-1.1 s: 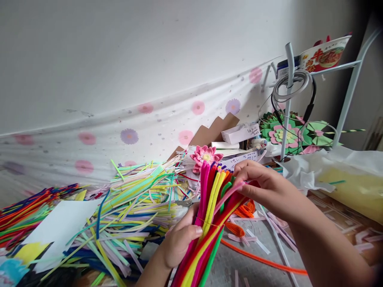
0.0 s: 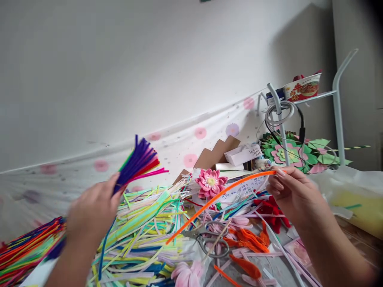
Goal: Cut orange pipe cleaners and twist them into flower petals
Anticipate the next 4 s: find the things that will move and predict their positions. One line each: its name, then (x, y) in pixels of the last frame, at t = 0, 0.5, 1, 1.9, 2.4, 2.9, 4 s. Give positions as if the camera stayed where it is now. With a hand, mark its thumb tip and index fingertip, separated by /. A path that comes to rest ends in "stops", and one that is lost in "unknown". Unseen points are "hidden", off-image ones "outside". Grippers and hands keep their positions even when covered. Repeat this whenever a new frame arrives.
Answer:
bundle of multicolored pipe cleaners: (117, 185) (151, 205) stops
orange pipe cleaner: (218, 195) (233, 210) (216, 199) (217, 216) (222, 200) (174, 183) (205, 190)
left hand: (122, 195)/(118, 177) (193, 257)/(212, 222) (148, 231)/(161, 206) outside outside (189, 242)/(191, 246) (207, 250)/(204, 259)
right hand: (278, 173)/(282, 176) (258, 185)/(260, 185) (245, 203)/(251, 199) (253, 194)/(260, 191) (267, 184)/(275, 182) (207, 238)/(209, 233) (203, 273)/(200, 281)

